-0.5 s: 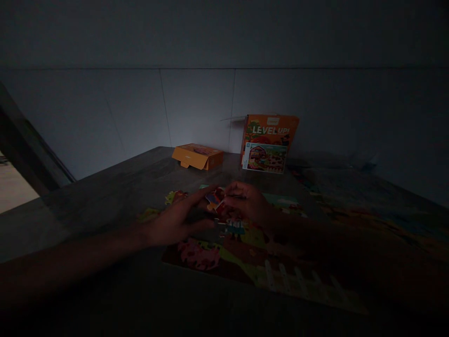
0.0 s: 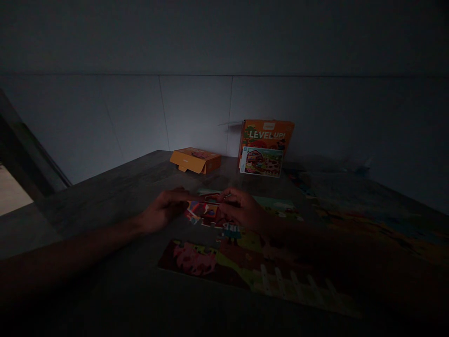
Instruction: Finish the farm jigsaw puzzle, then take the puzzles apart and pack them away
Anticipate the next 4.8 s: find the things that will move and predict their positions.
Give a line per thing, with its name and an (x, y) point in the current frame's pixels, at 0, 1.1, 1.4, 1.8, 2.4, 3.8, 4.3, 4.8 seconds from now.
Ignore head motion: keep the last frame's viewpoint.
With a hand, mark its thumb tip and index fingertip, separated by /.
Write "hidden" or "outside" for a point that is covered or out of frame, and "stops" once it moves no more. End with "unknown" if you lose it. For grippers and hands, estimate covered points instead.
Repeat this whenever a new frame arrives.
left hand: (190, 204)/(203, 201) (187, 218)/(204, 213) (188, 219)/(204, 213) (191, 220)/(204, 217) (191, 221)/(207, 216) (178, 214)/(175, 206) (171, 214)/(170, 201) (176, 206)/(173, 203)
right hand: (217, 207)/(220, 204) (218, 214)/(216, 216) stops

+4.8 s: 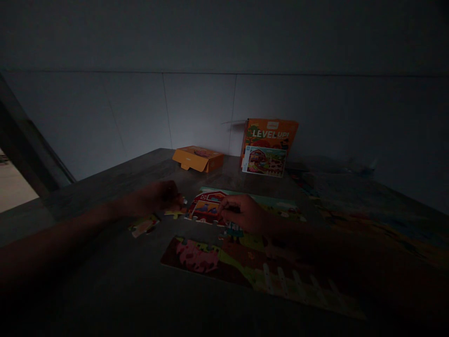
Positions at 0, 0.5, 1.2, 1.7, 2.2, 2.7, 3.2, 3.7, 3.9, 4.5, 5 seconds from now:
green and brown puzzle piece: (176, 208) (210, 227) (216, 231) (208, 216) (197, 224) (204, 225) (209, 227) (209, 230) stops
pink and green puzzle piece: (145, 226) (145, 226) (145, 226) (145, 226) (145, 226) (145, 226) (145, 226) (146, 222) (142, 226) (145, 243) (157, 235)
left hand: (179, 204)/(175, 200) (205, 234)/(214, 229) (198, 251)/(219, 254) (204, 217)/(209, 209) (191, 233)/(199, 228) (198, 242)/(204, 226) (211, 248)/(218, 230) (153, 232)/(163, 217) (141, 236)/(154, 224) (132, 245)/(142, 231) (149, 251)/(154, 230)
right hand: (221, 214)/(219, 217) (218, 219)/(215, 219) (219, 219)/(208, 217) (219, 217)/(223, 217) (219, 209)/(223, 220) (219, 210)/(221, 219) (219, 211)/(220, 218) (221, 242)/(226, 247) (219, 239)/(226, 244) (218, 232)/(230, 233) (217, 232)/(230, 233)

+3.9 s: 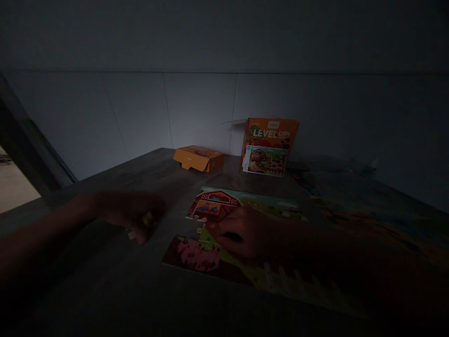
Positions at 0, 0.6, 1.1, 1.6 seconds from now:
pink and green puzzle piece: (143, 226) (146, 242) (158, 235) (174, 228)
left hand: (142, 236)/(155, 223) (134, 244)/(143, 231) (150, 251)/(155, 230) (172, 226)/(175, 217)
right hand: (220, 239)/(227, 243) (219, 231)/(231, 232) stops

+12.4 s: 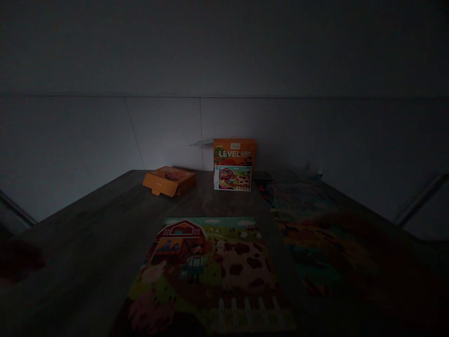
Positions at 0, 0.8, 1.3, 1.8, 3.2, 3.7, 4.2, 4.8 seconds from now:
small orange cardboard box: (170, 182) (175, 187) (180, 191) (191, 194) (205, 195) stops
sky and roof corner puzzle piece: (173, 227) (173, 227) (173, 227) (173, 227) (173, 227) (173, 243) (172, 238) (177, 237)
mint green edge puzzle piece: (196, 227) (196, 227) (196, 227) (196, 227) (196, 227) hidden hidden (186, 238)

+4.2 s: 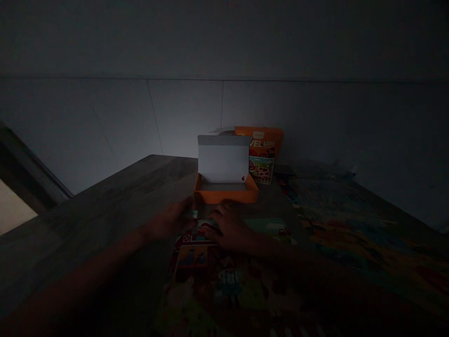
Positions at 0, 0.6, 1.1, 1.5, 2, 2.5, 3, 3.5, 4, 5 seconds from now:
red barn puzzle piece: (189, 258) (189, 258) (189, 258) (189, 258) (189, 258) (189, 258) (189, 258) (189, 258) (189, 258) (171, 261)
green and brown puzzle piece: (206, 287) (206, 287) (206, 287) (206, 287) (206, 287) (206, 287) (206, 287) (206, 287) (206, 287) (185, 290)
pink and green puzzle piece: (180, 292) (180, 292) (180, 292) (180, 292) (180, 292) (180, 292) (180, 292) (180, 292) (180, 292) (159, 298)
sky and roof corner puzzle piece: (194, 223) (199, 223) (199, 219) (197, 211) (200, 211) (199, 211) (204, 219) (207, 216) (205, 214) (203, 209)
mint green edge puzzle piece: hidden (217, 225) (217, 222) (217, 217) (218, 212) (218, 212) (212, 216) (211, 214) (209, 211) (207, 207)
farm jigsaw puzzle: (242, 278) (242, 278) (242, 278) (242, 278) (242, 278) (242, 278) (242, 278) (242, 278) (235, 277) (222, 275)
left hand: (195, 222)/(196, 214) (199, 228)/(211, 220) (207, 221)/(209, 215) (203, 212)/(203, 209) (201, 209)/(202, 209) (200, 211)/(204, 207) (210, 228)/(219, 220) (205, 216)/(210, 213) (202, 213)/(211, 206) (199, 211)/(205, 205)
right hand: (204, 234)/(208, 222) (210, 230)/(215, 219) (210, 228)/(215, 218) (222, 216)/(217, 211) (223, 211)/(220, 209) (221, 211)/(219, 210) (211, 219)/(211, 211) (213, 218)/(218, 220) unknown

